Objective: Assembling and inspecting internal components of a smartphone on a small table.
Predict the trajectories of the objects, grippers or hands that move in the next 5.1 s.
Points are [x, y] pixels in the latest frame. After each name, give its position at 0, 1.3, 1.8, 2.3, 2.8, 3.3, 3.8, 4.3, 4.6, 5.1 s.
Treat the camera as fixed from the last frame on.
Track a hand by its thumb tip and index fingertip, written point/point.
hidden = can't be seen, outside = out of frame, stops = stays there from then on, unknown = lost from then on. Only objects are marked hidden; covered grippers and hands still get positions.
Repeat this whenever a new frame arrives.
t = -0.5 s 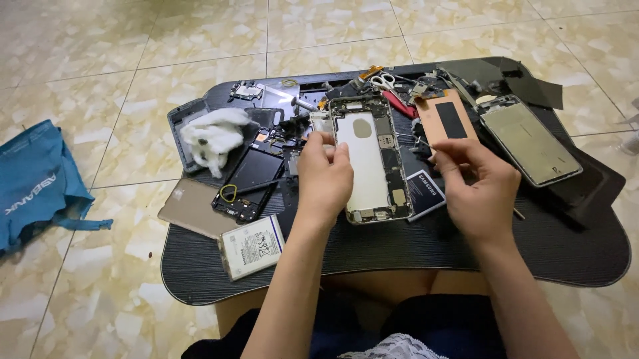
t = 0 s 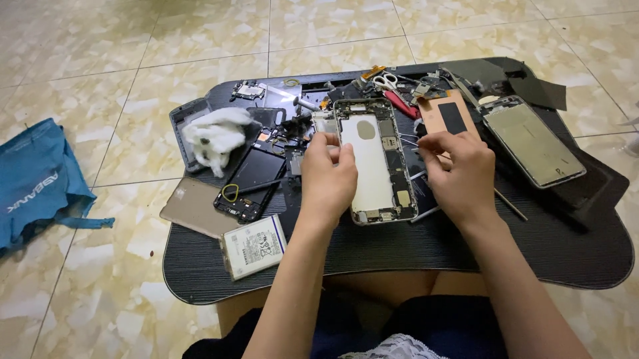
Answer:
open phone rear housing with silver interior: [374, 162] [383, 200] [384, 200] [379, 168] [424, 160] [487, 128] [482, 126] stops
white phone screen assembly with metal backplate: [324, 124] [324, 124] [324, 124] [324, 124] [324, 124] [324, 124] [348, 155] [360, 117] [383, 134] [369, 140]
left hand: [346, 146]/[346, 145] [366, 176]/[365, 179] [371, 179]/[364, 176] [372, 165]/[351, 158] [366, 161]/[368, 158] [338, 160]/[318, 167] [344, 158]/[323, 168] [363, 142]/[362, 135] [366, 132]/[361, 145] [343, 95]/[383, 111]
right hand: [421, 146]/[418, 144] [442, 160]/[434, 182] [438, 164]/[436, 166] [416, 171]/[441, 139] [478, 161]/[487, 158] [547, 133]/[557, 136] [520, 126]/[547, 129] [478, 130]/[484, 129] [405, 138]/[385, 148] [402, 144]/[391, 144]

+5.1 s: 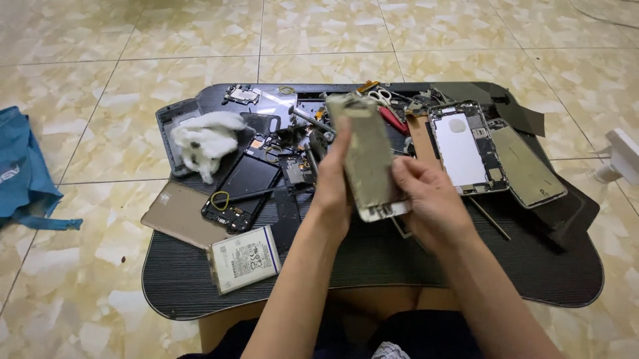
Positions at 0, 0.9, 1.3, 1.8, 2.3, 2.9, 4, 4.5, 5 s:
white phone screen assembly with metal backplate: [367, 157] [200, 34] [214, 27] [223, 44] [235, 49] [312, 107] [363, 120] [370, 100] [372, 108]
thin flat metal tweezers: [277, 100] [277, 100] [281, 100] [292, 100] [332, 92] [425, 118] [414, 135] [410, 104] [415, 105]
left hand: [349, 113]/[381, 128] [224, 70]/[255, 113] [244, 70]/[267, 118] [253, 78]/[269, 124] [252, 76]/[268, 114] [262, 113]/[338, 113] [341, 115]/[388, 136] [370, 107]/[403, 128] [376, 114]/[409, 137]
right hand: [396, 161]/[385, 160] [316, 107]/[315, 98] [304, 117]/[302, 112] [321, 116]/[325, 117] [357, 96]/[359, 97] [463, 90]/[461, 98] [443, 108]/[446, 115] [410, 130]/[410, 121] [415, 130]/[417, 126]

